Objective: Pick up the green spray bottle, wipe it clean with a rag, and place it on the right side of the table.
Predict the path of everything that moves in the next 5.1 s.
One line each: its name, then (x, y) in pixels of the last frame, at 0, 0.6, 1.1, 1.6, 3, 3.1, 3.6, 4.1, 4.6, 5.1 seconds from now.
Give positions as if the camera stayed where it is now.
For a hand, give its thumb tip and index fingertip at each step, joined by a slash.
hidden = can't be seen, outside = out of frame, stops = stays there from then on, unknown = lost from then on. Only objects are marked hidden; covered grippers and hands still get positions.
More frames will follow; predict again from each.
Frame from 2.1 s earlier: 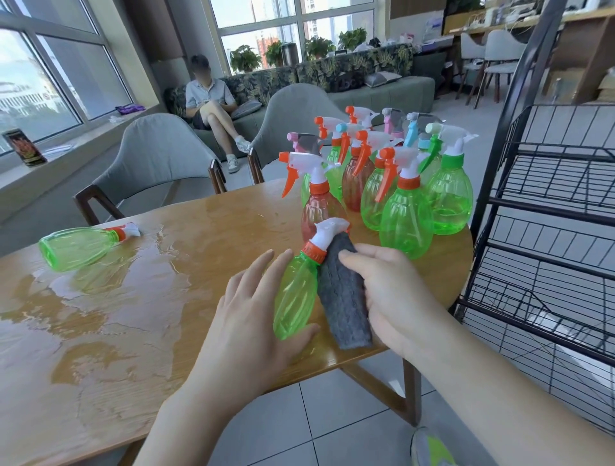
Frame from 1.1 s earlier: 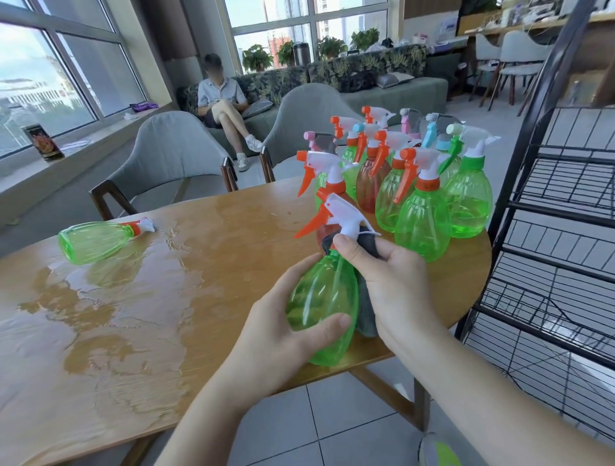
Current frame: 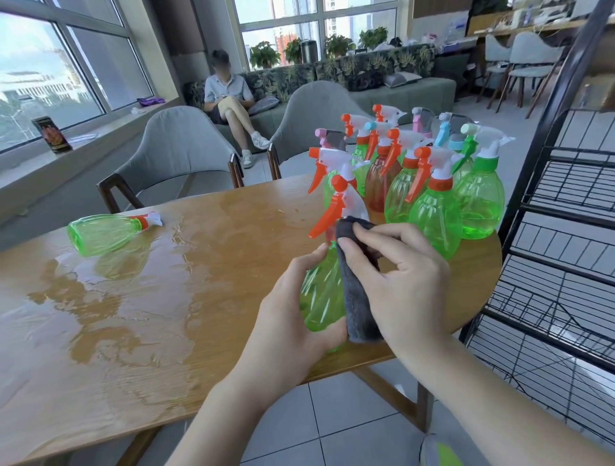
green spray bottle with orange trigger: (329, 274) (320, 274) (328, 274) (326, 281) (339, 278) (337, 276) (346, 246) stops
dark gray rag: (356, 283) (362, 293) (359, 214) (334, 225) (376, 267) (375, 274) (418, 280) (385, 319) (158, 306) (156, 285)
left hand: (354, 324)/(332, 258) (335, 313)/(313, 252) (343, 320)/(328, 256) (342, 317)/(330, 258) (348, 321)/(337, 259) (349, 317)/(334, 254) (372, 280)/(329, 226) (327, 285)/(276, 233) (111, 253)/(87, 222) (110, 251)/(106, 212)
right hand: (348, 240)/(356, 226) (357, 255)/(352, 244) (370, 184)/(370, 166) (340, 217)/(337, 209) (368, 230)/(377, 224) (367, 240)/(371, 230) (436, 247)/(438, 245) (395, 272)/(382, 277) (160, 265)/(150, 268) (153, 250)/(148, 254)

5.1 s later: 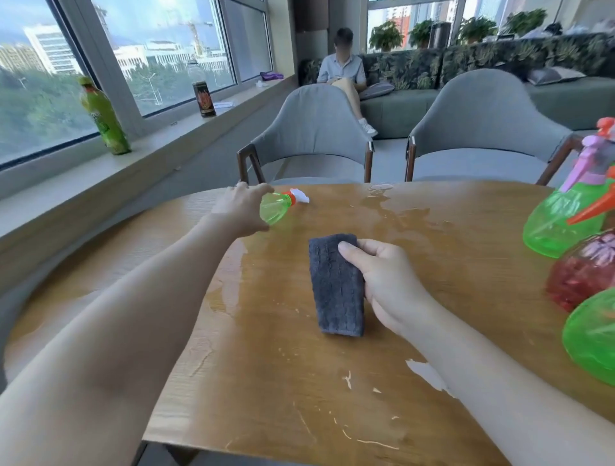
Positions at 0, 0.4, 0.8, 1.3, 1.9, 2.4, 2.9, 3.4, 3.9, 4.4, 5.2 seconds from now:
green spray bottle with orange trigger: (275, 206) (324, 243) (416, 341) (381, 369) (395, 346) (482, 372) outside outside (606, 421) (595, 431) (583, 395)
dark gray rag: (337, 285) (407, 330) (553, 451) outside outside outside outside outside outside outside outside
left hand: (270, 229)/(272, 188) (314, 279)/(312, 225) (419, 418)/(383, 338) outside/(334, 351) (453, 411)/(329, 306) (507, 439)/(458, 355) outside outside (606, 449)/(581, 369) (588, 449)/(585, 374) (575, 415)/(562, 366)
right hand: (341, 246)/(333, 249) (411, 284)/(400, 287) (563, 386)/(546, 389) outside outside outside outside outside outside outside outside

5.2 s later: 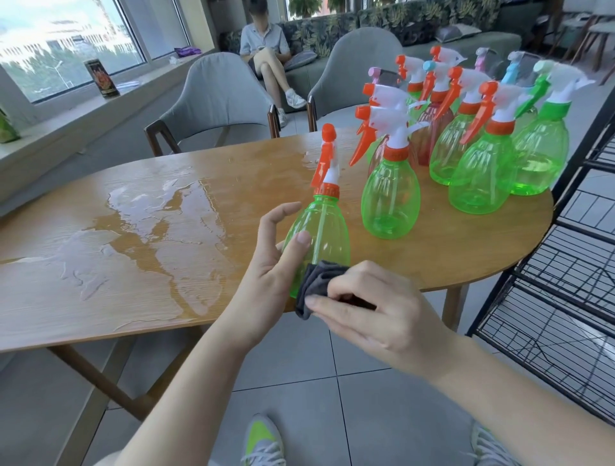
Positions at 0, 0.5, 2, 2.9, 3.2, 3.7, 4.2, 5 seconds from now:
green spray bottle with orange trigger: (321, 229) (313, 238) (310, 236) (303, 238) (302, 234) (302, 227) (313, 244) (304, 228)
dark gray rag: (319, 284) (339, 263) (335, 268) (332, 265) (330, 267) (308, 277) (346, 255) (316, 279)
left hand: (306, 236)/(310, 214) (302, 241)/(312, 213) (294, 242)/(316, 218) (301, 247)/(307, 218) (290, 241)/(303, 215) (289, 231)/(299, 205) (298, 244)/(308, 220) (297, 236)/(293, 206)
right hand: (328, 291)/(320, 281) (345, 248)/(340, 231) (337, 254)/(334, 240) (331, 240)/(327, 228) (333, 252)/(328, 239) (317, 284)/(312, 276) (346, 224)/(339, 212) (326, 284)/(319, 277)

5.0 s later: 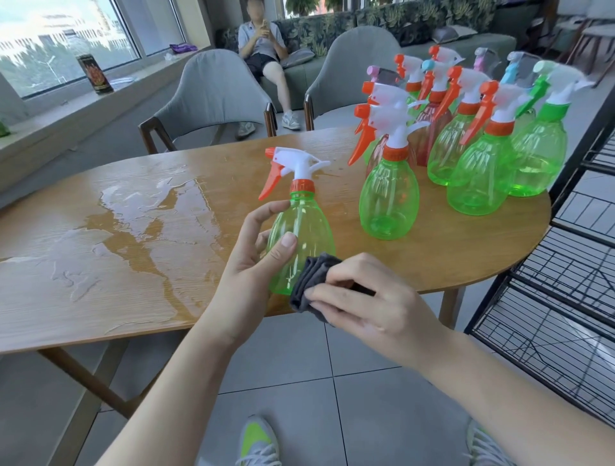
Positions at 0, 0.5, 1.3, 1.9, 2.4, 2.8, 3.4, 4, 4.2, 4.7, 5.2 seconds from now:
green spray bottle with orange trigger: (302, 229) (303, 237) (296, 225) (301, 233) (300, 227) (301, 237) (300, 234) (300, 231) (300, 236) (286, 224) (294, 236)
dark gray rag: (313, 281) (335, 262) (311, 276) (324, 272) (309, 279) (335, 260) (329, 268) (319, 270) (333, 255) (300, 277) (324, 253)
left hand: (295, 237)/(290, 205) (287, 249)/(300, 217) (293, 231)/(290, 203) (287, 250)/(300, 219) (282, 238)/(293, 206) (290, 246)/(295, 216) (295, 243)/(302, 210) (292, 242)/(291, 211) (282, 244)/(293, 212) (271, 227)/(275, 197) (272, 232)/(288, 208)
right hand: (324, 286)/(317, 278) (338, 240)/(331, 228) (323, 280)/(316, 274) (329, 256)/(323, 244) (319, 283)/(314, 280) (335, 235)/(328, 220) (331, 239)/(328, 228) (324, 249)/(318, 238) (337, 230)/(329, 215) (311, 280)/(303, 273) (331, 231)/(325, 210)

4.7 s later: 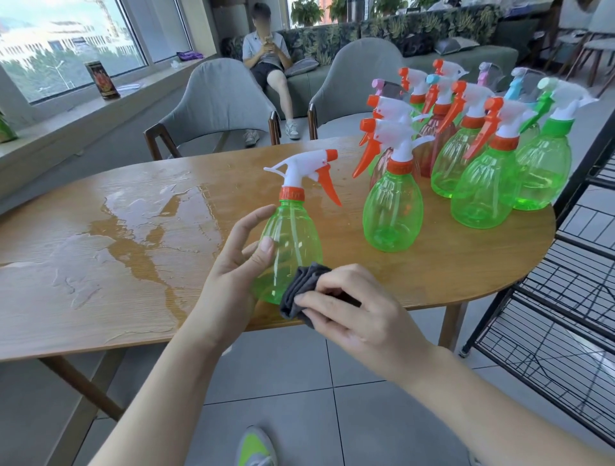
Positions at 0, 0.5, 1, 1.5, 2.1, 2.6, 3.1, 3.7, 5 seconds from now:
green spray bottle with orange trigger: (290, 236) (298, 248) (276, 230) (290, 220) (302, 219) (299, 222) (314, 235) (313, 248) (294, 253)
dark gray rag: (304, 289) (328, 266) (322, 267) (333, 243) (336, 271) (348, 267) (377, 228) (340, 211) (353, 227)
left hand: (275, 239)/(279, 209) (276, 243)/(292, 220) (267, 214)/(265, 201) (292, 210)/(276, 190) (297, 206)/(283, 183) (300, 210)/(277, 183) (334, 261)/(291, 193) (324, 292)/(314, 226) (311, 298)/(288, 232)
right hand: (314, 293)/(307, 286) (335, 244)/(330, 223) (335, 255)/(325, 241) (343, 233)/(344, 219) (339, 247)/(340, 241) (362, 231)/(364, 213) (389, 188)/(389, 170) (343, 179)/(341, 168) (369, 176)/(347, 176)

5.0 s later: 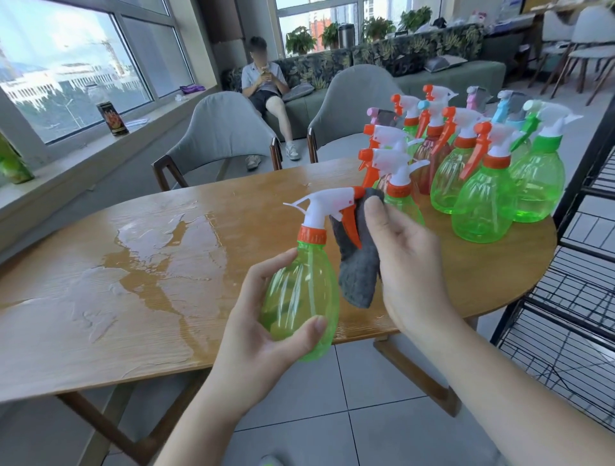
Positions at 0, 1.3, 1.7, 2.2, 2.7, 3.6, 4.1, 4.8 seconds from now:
green spray bottle with orange trigger: (304, 281) (302, 281) (307, 275) (317, 281) (316, 274) (314, 263) (324, 268) (315, 262)
dark gray rag: (358, 252) (375, 257) (363, 281) (358, 288) (348, 239) (348, 259) (346, 253) (354, 286)
left hand: (322, 323)/(296, 260) (311, 325)/(314, 263) (324, 320)/(293, 248) (320, 313)/(320, 257) (344, 314)/(301, 254) (334, 297)/(309, 242) (343, 309)/(314, 237) (332, 301)/(300, 245)
right hand: (370, 204)/(349, 204) (383, 214)/(357, 212) (365, 249)/(352, 255) (332, 241)/(331, 246) (320, 231)/(322, 246) (352, 222)/(347, 256) (335, 225)/(329, 214) (350, 244)/(342, 233)

